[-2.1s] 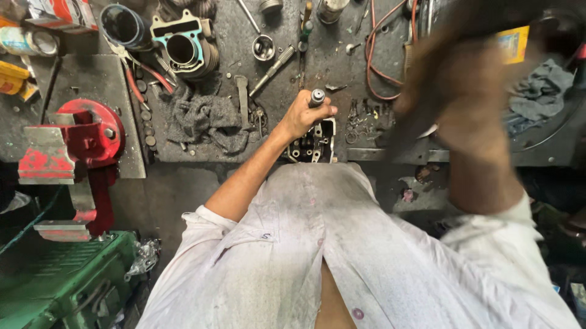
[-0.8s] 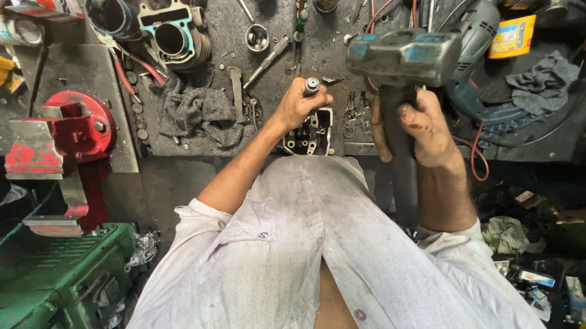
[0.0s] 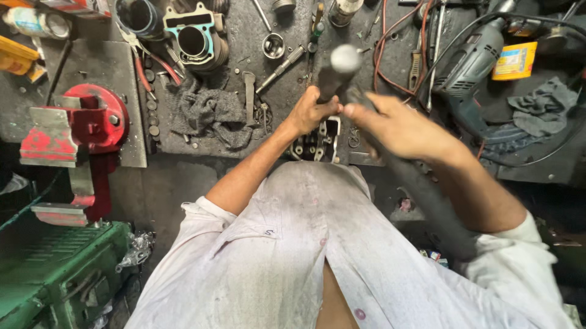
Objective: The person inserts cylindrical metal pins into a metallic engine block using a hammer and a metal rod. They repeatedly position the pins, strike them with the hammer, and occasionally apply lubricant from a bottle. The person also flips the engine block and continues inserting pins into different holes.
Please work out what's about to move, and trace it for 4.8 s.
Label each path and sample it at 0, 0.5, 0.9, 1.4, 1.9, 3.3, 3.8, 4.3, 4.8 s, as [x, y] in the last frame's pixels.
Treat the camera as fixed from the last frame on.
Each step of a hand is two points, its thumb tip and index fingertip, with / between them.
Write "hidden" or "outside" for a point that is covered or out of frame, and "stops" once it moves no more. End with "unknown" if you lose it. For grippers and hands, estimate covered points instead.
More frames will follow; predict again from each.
black-handled sledge hammer: [380, 142] [514, 149] [527, 108] [531, 92] [402, 131] [388, 152] [460, 123] [469, 127] [537, 106]
left hand: [338, 104]/[333, 112] [338, 107]/[321, 115] [337, 109]/[320, 115] [338, 109]/[322, 116] [336, 108]/[322, 114] [339, 110]/[321, 115] [338, 107]/[323, 117] [334, 97]/[316, 108] [338, 107]/[321, 112]
right hand: [361, 99]/[370, 116] [533, 147]/[485, 135] [569, 117]/[510, 113] outside/[535, 144] [386, 80]/[373, 106] [368, 105]/[365, 105] [462, 115]/[431, 103] [478, 136]/[458, 105] [583, 131]/[537, 105]

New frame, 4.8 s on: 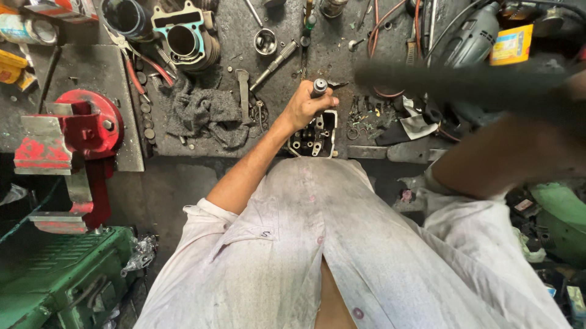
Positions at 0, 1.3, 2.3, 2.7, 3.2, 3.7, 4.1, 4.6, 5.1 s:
black-handled sledge hammer: [536, 90] [392, 132] [486, 125] [372, 142] [508, 42] [394, 128] outside [400, 124] [382, 145]
right hand: [585, 113]/[536, 88] [380, 90]/[368, 106] [480, 87]/[443, 96] [347, 99]/[346, 112] [556, 87]/[498, 83] [380, 84]/[364, 105] outside [390, 78]/[371, 95] [336, 97]/[345, 119]

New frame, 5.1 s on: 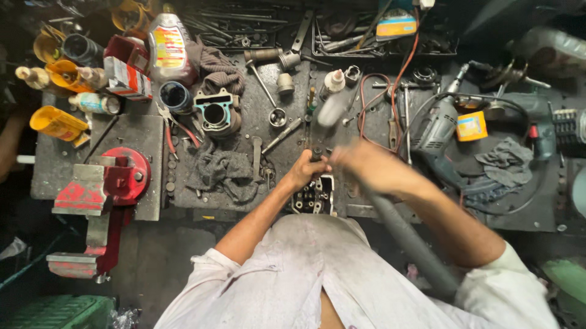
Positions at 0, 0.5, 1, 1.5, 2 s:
black-handled sledge hammer: [374, 192] [490, 153] [374, 193] [389, 194] [390, 193]
cylindrical metal rod punch: [316, 160] [315, 159] [320, 161] [293, 136] [316, 151]
left hand: [330, 167]/[324, 172] [328, 165]/[315, 172] [336, 168]/[332, 174] [311, 136]/[299, 150] [333, 154]/[319, 164]
right hand: [334, 153]/[342, 172] [460, 116]/[435, 105] [346, 155]/[334, 172] [378, 183]/[376, 183] [382, 181]/[375, 181]

